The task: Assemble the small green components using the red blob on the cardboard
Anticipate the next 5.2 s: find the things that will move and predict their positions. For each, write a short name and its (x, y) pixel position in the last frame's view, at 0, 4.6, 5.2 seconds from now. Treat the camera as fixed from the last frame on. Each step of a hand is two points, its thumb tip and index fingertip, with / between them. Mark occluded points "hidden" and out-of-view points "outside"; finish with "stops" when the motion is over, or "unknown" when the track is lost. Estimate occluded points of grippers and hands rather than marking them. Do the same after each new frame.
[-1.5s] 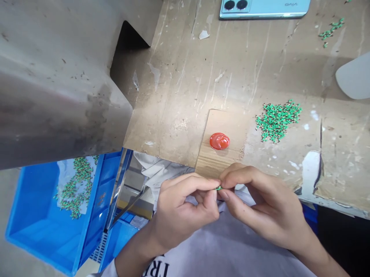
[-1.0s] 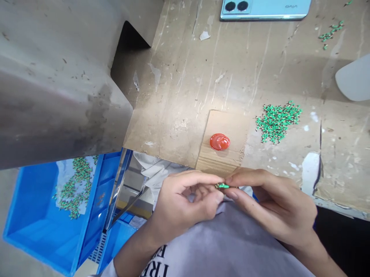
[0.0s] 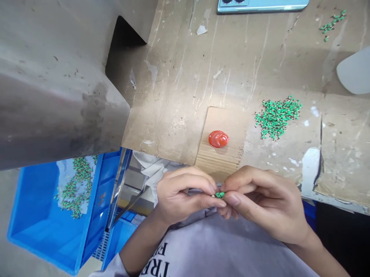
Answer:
bunch of green and brass components: hidden (178, 163) (191, 160)
left hand: (238, 211)/(215, 198) (182, 154)/(175, 154) (194, 156)/(192, 155)
right hand: (223, 196)/(225, 203) (277, 146)/(288, 145) (250, 151)/(255, 151)

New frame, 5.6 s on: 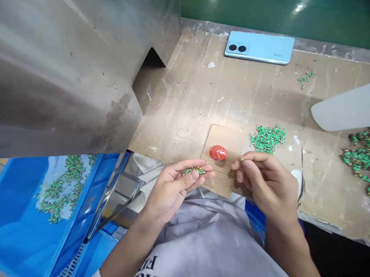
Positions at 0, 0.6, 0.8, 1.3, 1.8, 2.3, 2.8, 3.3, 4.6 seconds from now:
bunch of green and brass components: (194, 171) (200, 177) (189, 171) (192, 172) (194, 171) (194, 173) (195, 173) (199, 179) (196, 176)
small green component: (241, 159) (236, 155) (235, 152) (230, 154) (229, 155) (227, 155) (230, 155) (226, 171) (228, 156)
left hand: (207, 171)/(204, 163) (204, 165)/(205, 180) (205, 169)/(201, 177) (209, 174)/(205, 175) (210, 173)/(208, 170) (212, 174)/(206, 175) (213, 174)/(207, 174) (218, 182)/(211, 180) (213, 180)/(210, 176)
right hand: (242, 160)/(239, 164) (233, 154)/(237, 160) (236, 154)/(235, 159) (231, 158)/(230, 160) (230, 158)/(229, 161) (228, 157)/(228, 161) (231, 157)/(231, 160) (226, 175)/(226, 178) (230, 159)/(229, 161)

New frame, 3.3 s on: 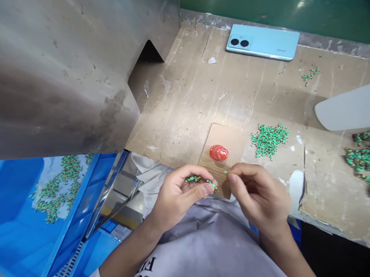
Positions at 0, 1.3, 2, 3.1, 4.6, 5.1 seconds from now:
bunch of green and brass components: (198, 180) (195, 178) (195, 177) (198, 181) (198, 191) (197, 193)
small green component: (226, 172) (228, 156) (228, 156) (216, 188) (218, 194) (217, 193)
left hand: (218, 184)/(211, 182) (213, 181)/(210, 177) (212, 181)/(208, 175) (228, 197)/(217, 188) (220, 198)/(223, 193) (213, 195)/(221, 195)
right hand: (226, 176)/(227, 179) (231, 159)/(229, 161) (231, 159)/(229, 162) (216, 188)/(216, 192) (224, 198)/(212, 200) (227, 199)/(215, 201)

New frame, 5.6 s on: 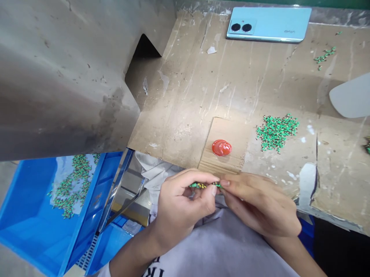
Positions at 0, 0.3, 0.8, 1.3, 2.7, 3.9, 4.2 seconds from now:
bunch of green and brass components: (198, 185) (198, 183) (195, 183) (197, 182) (193, 163) (200, 177) (202, 173)
small green component: (218, 185) (217, 182) (223, 193) (220, 195) hidden hidden hidden
small green component: hidden hidden hidden hidden hidden (222, 181) (228, 170)
left hand: (211, 186)/(222, 187) (213, 185)/(220, 184) (233, 204)/(221, 196) (229, 202)/(216, 198) (207, 163)/(208, 156) (223, 181)/(220, 182) (221, 174)/(222, 174)
right hand: (224, 189)/(214, 194) (223, 188)/(215, 197) (226, 190)/(225, 194) (222, 196)/(221, 199) (277, 153)/(275, 157) (225, 182)/(219, 187) (232, 169)/(231, 174)

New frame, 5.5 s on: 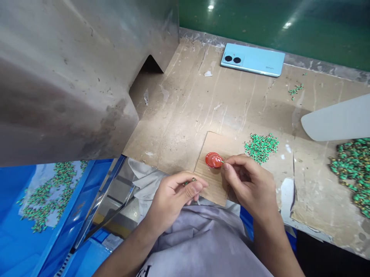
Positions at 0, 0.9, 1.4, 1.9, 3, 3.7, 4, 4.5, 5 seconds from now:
bunch of green and brass components: (190, 182) (194, 186) (192, 183) (199, 184) hidden hidden hidden (188, 188) hidden
small green component: (223, 162) (222, 182) (223, 162) (223, 162) (209, 194) (206, 196) (206, 198) (205, 200) (205, 202)
left hand: (204, 180)/(206, 187) (212, 188)/(207, 183) (211, 185)/(208, 178) (214, 191)/(207, 182) (222, 204)/(213, 193) (217, 205)/(208, 194) (213, 207)/(203, 197) (212, 208)/(201, 200) (216, 213)/(206, 203)
right hand: (225, 165)/(224, 168) (224, 181)/(223, 185) (226, 166)/(225, 169) (225, 166)/(224, 169) (210, 193)/(209, 196) (206, 195)/(207, 201) (210, 201)/(206, 204) (208, 204)/(205, 213) (206, 205)/(203, 206)

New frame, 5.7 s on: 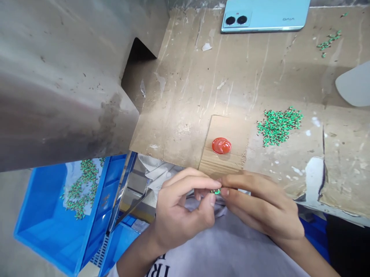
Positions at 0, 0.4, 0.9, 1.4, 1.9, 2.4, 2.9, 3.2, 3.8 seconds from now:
bunch of green and brass components: hidden hidden (192, 185) (192, 184) (199, 183) (199, 170) (208, 174) (212, 179) (215, 174)
small green component: (216, 192) (217, 189) (216, 187) (218, 185) (223, 181) hidden hidden hidden hidden
left hand: (219, 194)/(226, 191) (217, 191)/(225, 190) (215, 187)/(223, 190) (215, 186)/(224, 187) (218, 181)/(229, 176) (207, 166)/(210, 169) (216, 177)/(216, 175) (212, 174)/(217, 176) (222, 177)/(227, 172)
right hand: (228, 192)/(217, 201) (226, 194)/(216, 203) (225, 191)/(221, 206) (229, 191)/(218, 198) (242, 186)/(232, 191) (344, 138)/(351, 134) (279, 148)/(275, 149) (292, 147)/(290, 153) (232, 172)/(235, 172)

